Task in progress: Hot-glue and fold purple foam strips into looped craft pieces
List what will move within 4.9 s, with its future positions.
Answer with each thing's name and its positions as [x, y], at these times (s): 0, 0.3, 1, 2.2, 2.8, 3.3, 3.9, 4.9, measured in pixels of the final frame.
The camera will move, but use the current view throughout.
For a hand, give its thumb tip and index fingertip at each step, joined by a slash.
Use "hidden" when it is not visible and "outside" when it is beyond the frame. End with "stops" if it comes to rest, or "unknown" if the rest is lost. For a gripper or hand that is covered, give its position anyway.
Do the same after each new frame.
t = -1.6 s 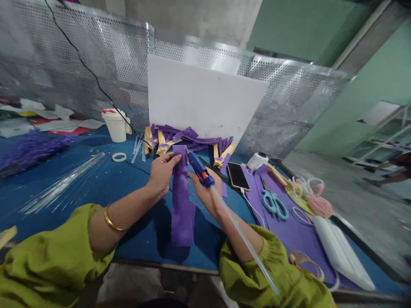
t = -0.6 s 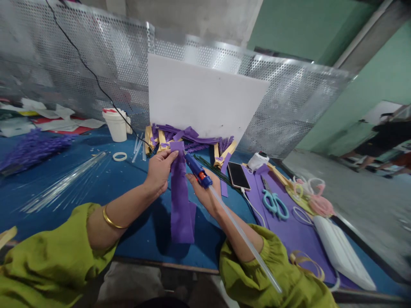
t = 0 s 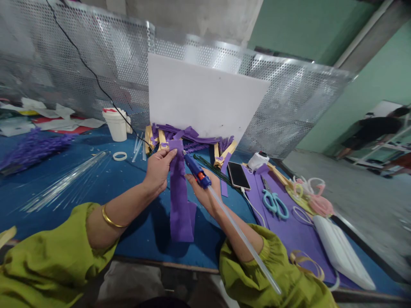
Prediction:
purple foam strip: [180, 199] [179, 198] [178, 197] [174, 193] [166, 198] [170, 203] [188, 205] [193, 160]
blue hot glue gun: [197, 171] [197, 172] [195, 173] [193, 175] [202, 168] [196, 176] [192, 181] [192, 181]
left hand: [182, 149]/[179, 149] [181, 148]/[178, 148] [177, 146]/[176, 147] [170, 142]/[171, 142] [168, 142]/[169, 141] [172, 144]/[169, 146] [172, 144]/[169, 147] [186, 158]/[183, 157]
right hand: [187, 175]/[196, 184] [186, 175]/[197, 184] [184, 176]/[195, 186] [182, 178]/[195, 188] [189, 169]/[195, 180] [194, 174]/[192, 177] [178, 182]/[180, 176] [191, 167]/[201, 161]

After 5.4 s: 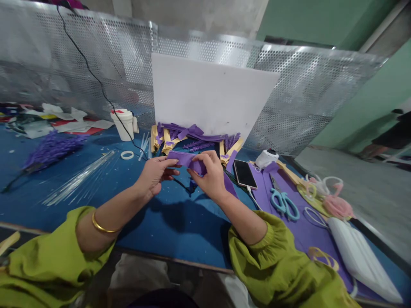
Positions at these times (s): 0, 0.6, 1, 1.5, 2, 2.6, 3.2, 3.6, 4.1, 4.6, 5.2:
purple foam strip: [191, 162] [188, 159] [185, 162] [183, 166] [181, 168] [188, 169] [189, 171] [187, 172] [189, 174] [189, 175] [189, 179]
left hand: [181, 161]/[177, 160] [171, 160]/[170, 160] [171, 169]/[168, 166] [164, 165]/[159, 166] [162, 166]/[156, 167] [164, 169]/[153, 160] [175, 178]/[174, 167] [171, 176]/[172, 173] [172, 177]/[174, 178] stops
right hand: [193, 168]/[192, 161] [194, 161]/[193, 160] [192, 165]/[191, 162] [186, 166]/[193, 169] [183, 170]/[194, 173] [182, 175]/[183, 165] [183, 172]/[185, 174] [181, 174]/[185, 175] [179, 176]/[184, 179] [180, 179]/[181, 178] [177, 184]/[180, 179]

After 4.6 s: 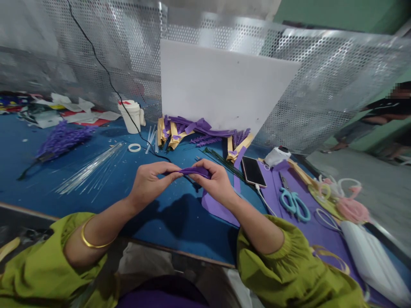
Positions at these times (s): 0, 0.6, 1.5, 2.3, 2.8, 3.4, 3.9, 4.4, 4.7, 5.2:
purple foam strip: [199, 171] [198, 175] [198, 175] [213, 166] [200, 161] [199, 163] [211, 169] [209, 170] [208, 169] [204, 164]
left hand: [183, 173]/[184, 173] [183, 174]/[183, 174] [187, 175]/[185, 175] [198, 163]/[196, 162] [193, 155]/[190, 160] [193, 153]/[194, 158] [199, 164]/[199, 167] [197, 166]/[196, 168] [197, 167]/[194, 172] [195, 162]/[189, 164]
right hand: [189, 174]/[190, 174] [186, 179]/[188, 175] [188, 180]/[190, 174] [201, 163]/[204, 168] [206, 160]/[208, 165] [204, 163]/[204, 168] [200, 167]/[200, 168] [201, 169]/[203, 162] [199, 170]/[202, 164] [204, 164]/[210, 158]

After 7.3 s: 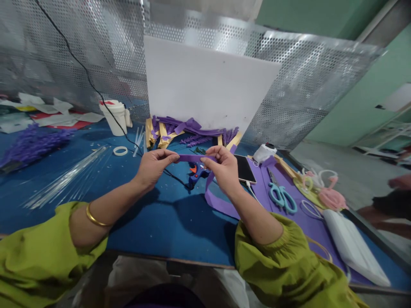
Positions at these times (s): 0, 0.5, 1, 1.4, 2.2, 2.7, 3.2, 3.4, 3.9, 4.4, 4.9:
purple foam strip: [194, 158] [192, 158] [199, 169] [194, 164] [193, 160] [194, 158] [193, 159] [193, 160] [198, 167] [198, 169] [199, 164]
left hand: [181, 156]/[179, 157] [174, 148]/[175, 152] [188, 166]/[185, 170] [184, 163]/[181, 165] [180, 157]/[176, 158] [172, 146]/[175, 157] [176, 150]/[176, 157] [181, 157]/[180, 156] [187, 166]/[185, 163] [189, 168]/[187, 168] [184, 160]/[182, 164]
right hand: [201, 158]/[207, 155] [200, 159]/[206, 156] [190, 168]/[194, 165] [194, 165]/[199, 160] [201, 158]/[207, 155] [202, 157]/[208, 155] [199, 159]/[206, 156] [197, 160]/[204, 157] [193, 166]/[196, 163] [191, 169]/[194, 165] [196, 163]/[201, 159]

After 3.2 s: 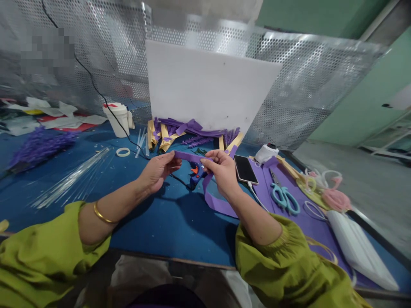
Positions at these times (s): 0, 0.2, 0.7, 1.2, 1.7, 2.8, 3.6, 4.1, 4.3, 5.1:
purple foam strip: [194, 159] [194, 161] [200, 167] [200, 170] [200, 164] [198, 158] [194, 157] [199, 165] [199, 168] [195, 159]
left hand: [178, 151]/[178, 157] [182, 157]/[182, 156] [189, 166]/[186, 163] [190, 168]/[188, 168] [186, 161]/[184, 165] [181, 156]/[178, 152] [176, 151]/[173, 152] [190, 167]/[189, 163] [189, 166]/[187, 168] [181, 156]/[179, 157]
right hand: [200, 159]/[207, 157] [198, 160]/[205, 158] [195, 167]/[197, 164] [192, 169]/[196, 166] [197, 163]/[202, 159] [203, 160]/[207, 158] [201, 159]/[207, 156] [196, 166]/[199, 163] [192, 167]/[196, 166] [201, 160]/[206, 157]

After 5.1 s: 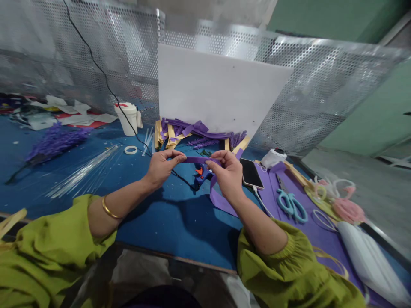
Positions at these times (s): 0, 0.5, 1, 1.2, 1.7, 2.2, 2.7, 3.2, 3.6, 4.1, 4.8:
purple foam strip: [201, 160] [204, 156] [203, 160] [204, 160] [206, 167] [205, 164] [204, 157] [203, 157] [203, 159] [206, 166] [206, 166]
left hand: [188, 156]/[185, 157] [185, 153]/[181, 151] [187, 157]/[184, 154] [184, 154]/[182, 151] [194, 166]/[192, 161] [190, 160]/[188, 163] [178, 146]/[179, 150] [186, 155]/[185, 153] [184, 151]/[183, 152] [194, 164]/[192, 162] [191, 162]/[191, 164]
right hand: [207, 161]/[213, 158] [211, 159]/[216, 157] [206, 163]/[211, 159] [202, 165]/[209, 156] [201, 167]/[203, 161] [203, 166]/[207, 160] [210, 160]/[216, 156] [205, 161]/[212, 156] [208, 160]/[213, 157] [202, 166]/[205, 163] [199, 169]/[203, 162]

